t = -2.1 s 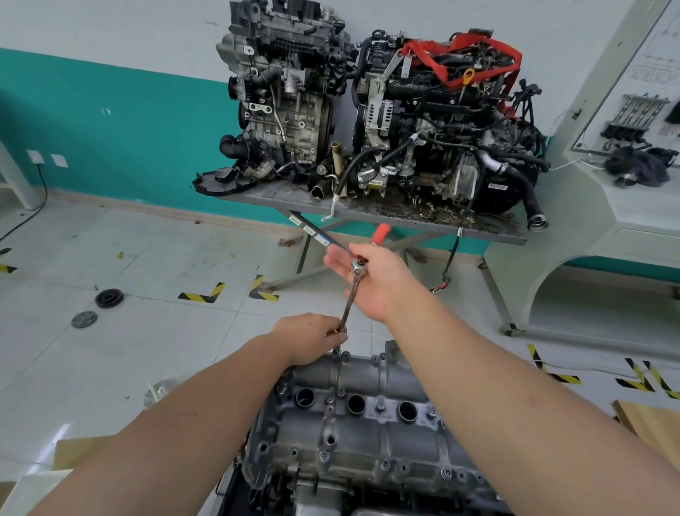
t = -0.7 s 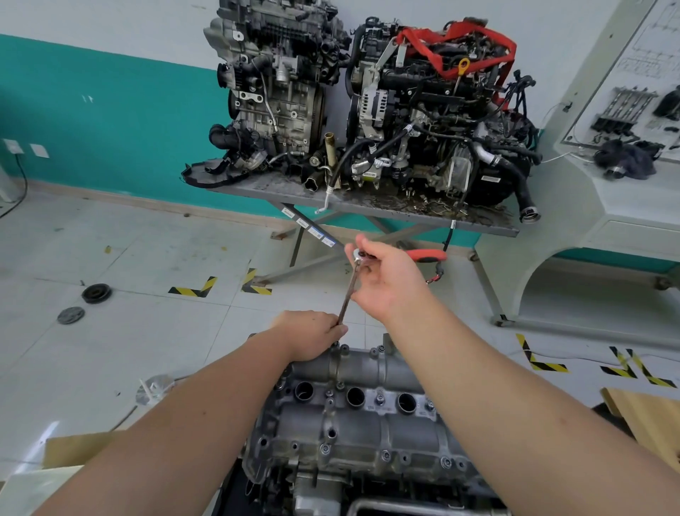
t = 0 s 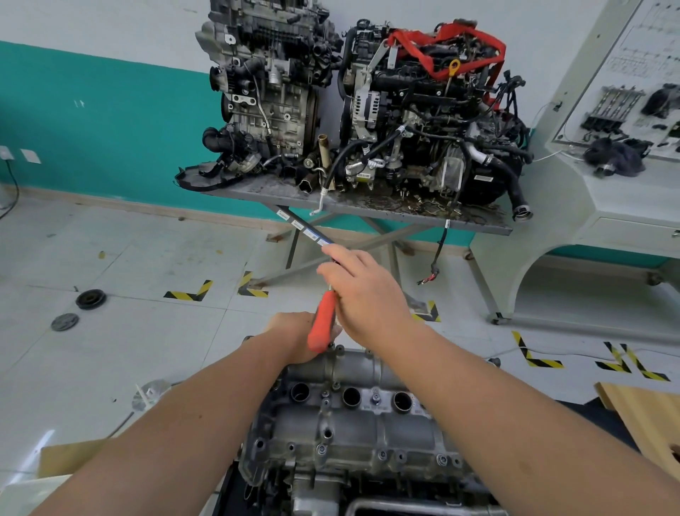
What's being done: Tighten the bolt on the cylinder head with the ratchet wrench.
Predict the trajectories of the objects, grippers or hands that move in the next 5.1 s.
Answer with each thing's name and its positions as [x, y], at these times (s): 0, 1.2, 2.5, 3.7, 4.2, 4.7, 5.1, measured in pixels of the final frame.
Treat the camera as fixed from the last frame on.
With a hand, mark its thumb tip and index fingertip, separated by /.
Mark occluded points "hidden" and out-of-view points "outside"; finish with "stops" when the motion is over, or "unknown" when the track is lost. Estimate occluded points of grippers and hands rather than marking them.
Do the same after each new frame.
red-handled ratchet wrench with extension bar: [327, 298] [355, 291] [385, 256] [319, 237] [376, 272] [284, 276] [309, 238]
left hand: [331, 328]/[325, 323] [333, 323]/[314, 339] [340, 325]/[323, 338] [340, 325]/[321, 341] [333, 321]/[313, 337] [329, 324]/[320, 327] [337, 324]/[320, 337]
right hand: [338, 284]/[327, 270] [331, 267]/[321, 248] [336, 254]/[354, 254] [327, 253]/[321, 262] [337, 247]/[338, 232] [305, 275]/[310, 247] [329, 248]/[328, 258]

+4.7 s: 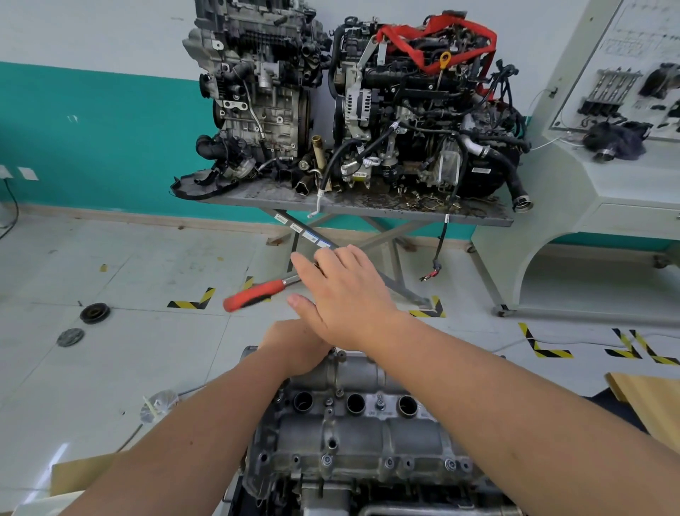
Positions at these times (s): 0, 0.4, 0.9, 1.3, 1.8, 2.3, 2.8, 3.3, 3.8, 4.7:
red-handled ratchet wrench with extension bar: [280, 284] [304, 244] [381, 274] [320, 309] [290, 256] [380, 267] [315, 323] [293, 255] [380, 259] [293, 257]
right hand: [300, 284]/[304, 254] [324, 254]/[324, 263] [336, 253]/[327, 247] [325, 285]/[306, 279] [311, 255]/[319, 273] [327, 255]/[333, 251] [319, 299]/[307, 284] [313, 257]/[322, 273] [329, 259]/[349, 259] [310, 259]/[324, 270]

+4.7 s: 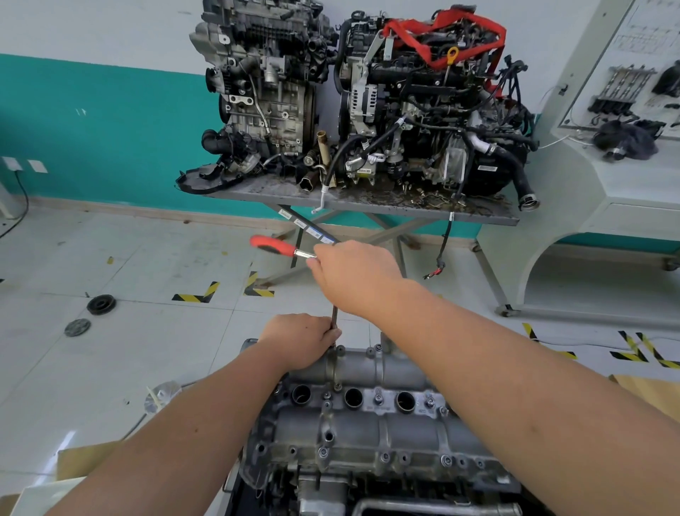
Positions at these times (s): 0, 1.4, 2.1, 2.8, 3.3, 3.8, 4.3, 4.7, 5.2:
red-handled ratchet wrench with extension bar: [293, 251] [290, 279] [370, 246] [321, 314] [312, 238] [384, 266] [295, 297] [314, 238] [383, 271]
right hand: [309, 253]/[323, 265] [301, 275]/[324, 269] [330, 254]/[335, 256] [333, 287]/[313, 272] [323, 249]/[321, 263] [343, 250]/[342, 246] [322, 278]/[319, 264] [322, 257]/[317, 266] [341, 254]/[336, 245]

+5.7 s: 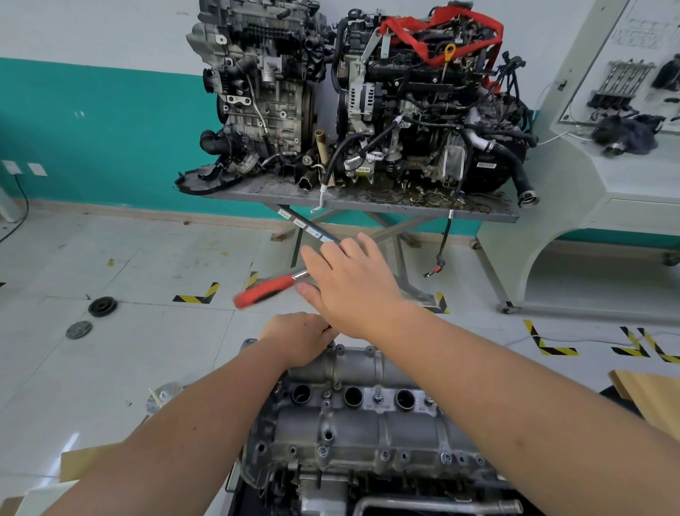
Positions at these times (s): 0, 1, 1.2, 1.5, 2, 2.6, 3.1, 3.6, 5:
red-handled ratchet wrench with extension bar: [290, 280] [324, 310] [289, 265] [321, 235] [369, 280] [291, 249] [379, 270] [294, 304] [282, 272]
right hand: [306, 276]/[315, 254] [323, 287]/[311, 274] [309, 269]/[320, 259] [321, 253]/[316, 258] [325, 266]/[317, 253] [312, 256]/[317, 264] [333, 261]/[341, 256] [311, 286]/[313, 277] [279, 269]/[319, 284]

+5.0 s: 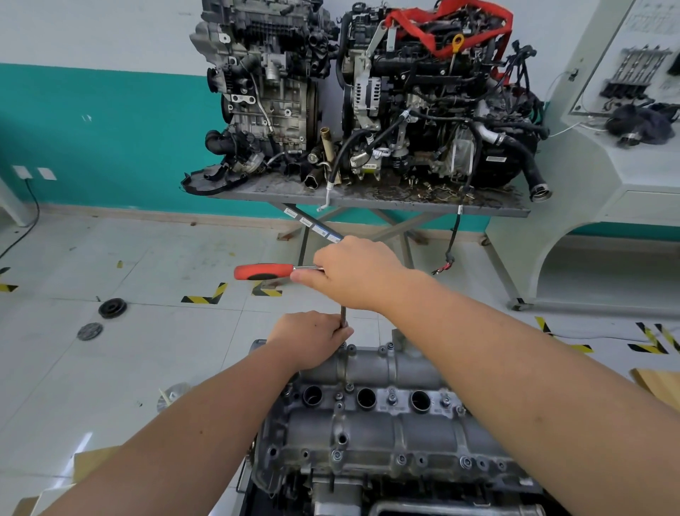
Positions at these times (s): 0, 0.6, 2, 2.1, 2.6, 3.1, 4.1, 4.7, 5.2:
red-handled ratchet wrench with extension bar: [291, 271] [296, 250] [321, 220] [342, 234] [447, 267] [489, 299] [488, 306] [485, 310] [514, 285]
left hand: [348, 325]/[336, 333] [331, 323]/[323, 338] [366, 305]/[354, 318] [374, 315]/[360, 326] [497, 356]/[475, 368] [522, 379]/[507, 392] [528, 387]/[504, 396] [520, 387]/[498, 403] [520, 390]/[492, 396]
right hand: [288, 268]/[330, 283] [298, 246]/[328, 267] [339, 229]/[354, 237] [359, 244]/[374, 253] [484, 282]/[502, 292] [525, 314]/[544, 327] [527, 321]/[543, 331] [523, 324]/[549, 337] [547, 309]/[533, 317]

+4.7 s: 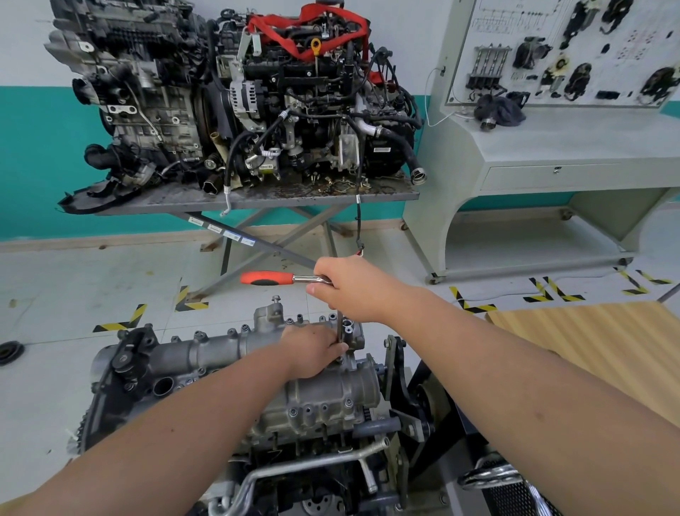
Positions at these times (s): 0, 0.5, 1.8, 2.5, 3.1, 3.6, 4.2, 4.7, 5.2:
red-handled ratchet wrench with extension bar: [293, 279] [321, 254] [306, 262] [348, 312] [311, 261] [379, 288] [302, 271] [343, 249] [365, 297]
left hand: [345, 340]/[325, 356] [345, 343]/[327, 353] [345, 344]/[328, 359] [332, 346]/[330, 354] [345, 344]/[323, 360] [343, 344]/[333, 355] [343, 348]/[331, 360] [354, 262]/[350, 274] [373, 289]/[345, 292]
right hand: [307, 284]/[325, 290] [330, 269]/[328, 277] [315, 261]/[330, 277] [326, 285]/[314, 270] [318, 268]/[330, 285] [335, 271]/[326, 262] [314, 270]/[327, 272] [321, 276]/[309, 280] [342, 354]/[371, 329]

